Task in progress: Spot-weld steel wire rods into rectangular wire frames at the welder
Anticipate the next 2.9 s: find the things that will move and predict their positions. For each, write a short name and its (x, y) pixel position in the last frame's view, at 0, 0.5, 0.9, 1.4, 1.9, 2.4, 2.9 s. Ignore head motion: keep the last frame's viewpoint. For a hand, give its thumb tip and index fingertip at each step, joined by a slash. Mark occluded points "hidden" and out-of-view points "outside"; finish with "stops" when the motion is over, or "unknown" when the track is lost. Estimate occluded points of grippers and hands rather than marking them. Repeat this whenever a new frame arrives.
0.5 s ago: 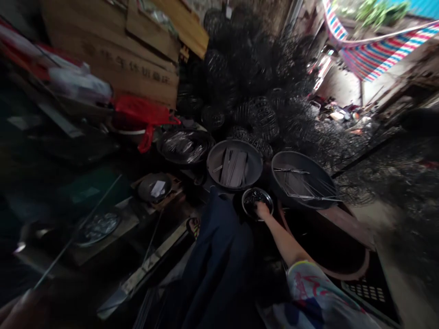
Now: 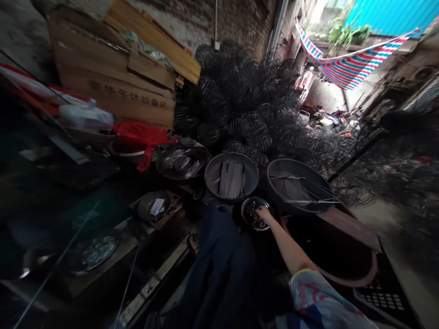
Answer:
rectangular steel wire frame: hidden (110, 272) (27, 324) outside outside outside outside
right hand: (253, 209)/(254, 210) (193, 208)/(192, 207) (65, 291)/(85, 283) (2, 323)/(28, 313) outside/(25, 305) (2, 307)/(35, 295) outside/(31, 293)

